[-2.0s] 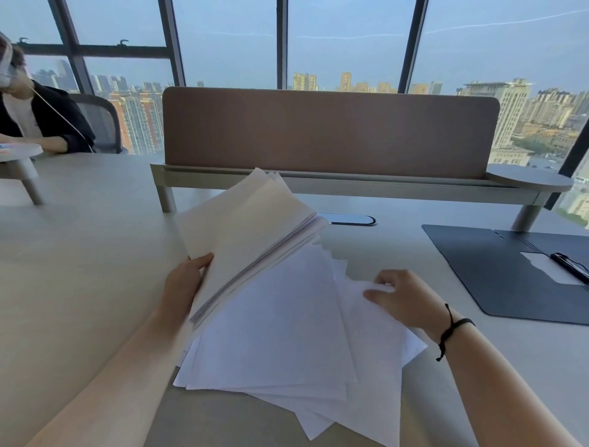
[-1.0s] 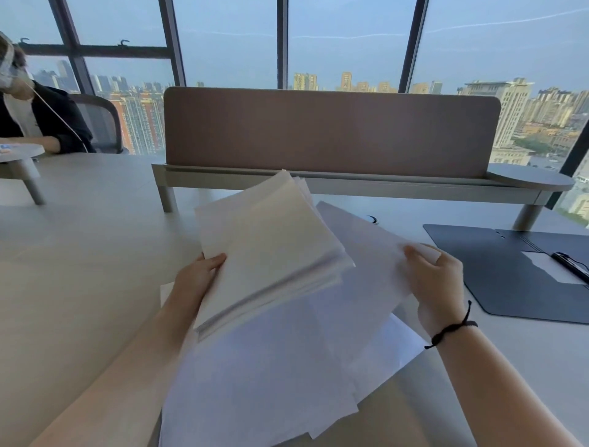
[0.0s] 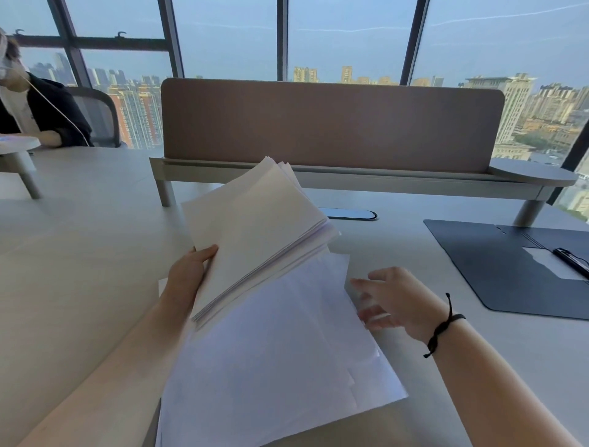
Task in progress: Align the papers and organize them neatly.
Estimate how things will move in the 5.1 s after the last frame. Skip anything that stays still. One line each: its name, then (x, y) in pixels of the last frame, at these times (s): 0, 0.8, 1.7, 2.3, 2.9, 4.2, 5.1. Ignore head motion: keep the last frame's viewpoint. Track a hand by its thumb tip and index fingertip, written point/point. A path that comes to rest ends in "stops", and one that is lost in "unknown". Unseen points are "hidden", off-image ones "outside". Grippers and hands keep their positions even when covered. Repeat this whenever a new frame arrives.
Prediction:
stack of white papers: (262, 263) (271, 277) (306, 291) (328, 172) (342, 205) (332, 232) (328, 236)
left hand: (216, 241)/(212, 241) (227, 250)/(228, 242) (259, 262)/(258, 250) (262, 176)/(256, 170) (278, 177)/(282, 188) (295, 172)/(297, 143) (257, 118)/(270, 103)
right hand: (348, 283)/(361, 286) (319, 283)/(318, 291) (369, 244)/(348, 260) (377, 211)/(372, 198) (406, 158)/(393, 161) (408, 159)/(409, 97) (419, 120)/(416, 122)

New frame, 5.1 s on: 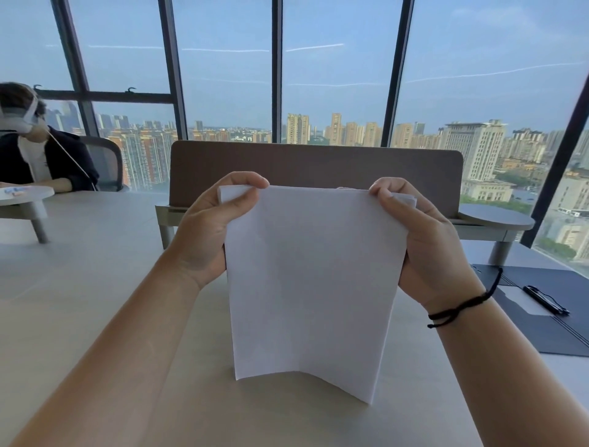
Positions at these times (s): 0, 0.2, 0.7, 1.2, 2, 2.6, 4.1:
stack of white papers: (311, 284) (311, 283) (315, 271) (319, 269) (312, 272) (315, 271) (319, 272)
left hand: (256, 193)/(266, 185) (253, 219)/(270, 202) (278, 266)/(282, 268) (283, 323)/(284, 312) (286, 309)/(286, 305) (288, 316)/(286, 308) (278, 236)/(291, 228)
right hand: (376, 196)/(373, 198) (382, 221)/(368, 201) (342, 276)/(338, 273) (336, 333)/(331, 336) (338, 336)/(333, 330) (340, 324)/(333, 320) (361, 250)/(347, 246)

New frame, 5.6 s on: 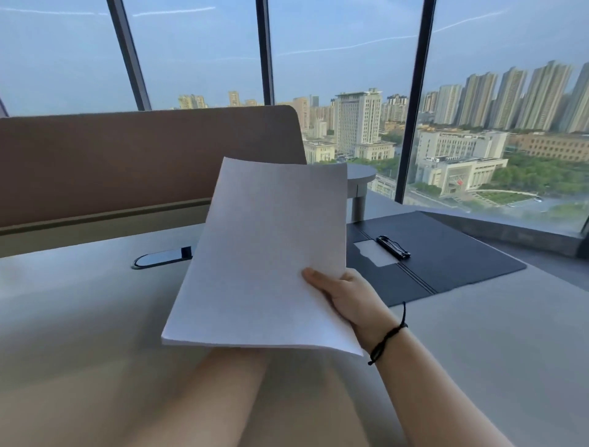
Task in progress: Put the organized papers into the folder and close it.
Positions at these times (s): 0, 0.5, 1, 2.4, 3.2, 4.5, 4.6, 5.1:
stack of white papers: (271, 253) (267, 265) (162, 329) (182, 341) (169, 360) (151, 387) stops
black clip folder: (405, 258) (318, 300) (106, 401) outside stops
right hand: (305, 272)/(296, 277) (293, 282)/(291, 282) (196, 348)/(192, 360) (208, 341)/(208, 345) (203, 355)/(203, 358) (223, 343)/(228, 362) (220, 346)/(230, 368) (204, 350)/(212, 342)

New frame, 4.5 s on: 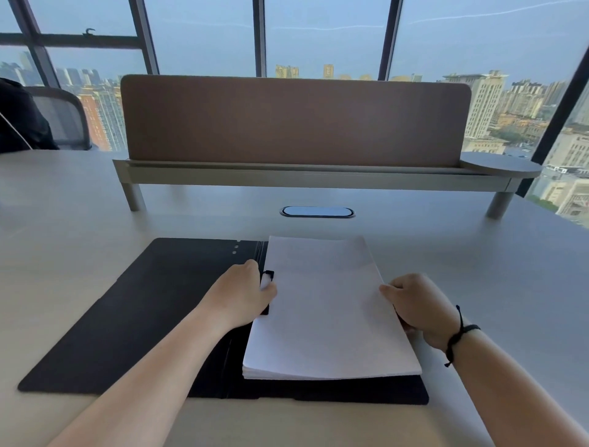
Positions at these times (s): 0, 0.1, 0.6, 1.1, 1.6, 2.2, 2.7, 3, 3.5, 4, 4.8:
black clip folder: (235, 318) (235, 318) (235, 318) (235, 318) (235, 318) (231, 319) (278, 342) (330, 315) (330, 316) (359, 299) (585, 274)
left hand: (272, 279)/(252, 286) (270, 278)/(252, 286) (271, 276)/(252, 286) (279, 299)/(265, 286) (204, 327)/(185, 300) (140, 328)/(100, 311) (276, 196)/(243, 182) (339, 323)/(318, 306) (316, 344)/(286, 296) (327, 318)/(321, 288) (563, 280)/(562, 279)
right hand: (384, 291)/(395, 305) (382, 292)/(394, 311) (374, 290)/(374, 287) (301, 335)/(325, 291) (299, 360)/(315, 333) (290, 370)/(311, 320) (291, 370)/(312, 327) (316, 378)/(319, 338) (404, 305)/(392, 307) (337, 313)/(330, 292) (561, 269)/(548, 272)

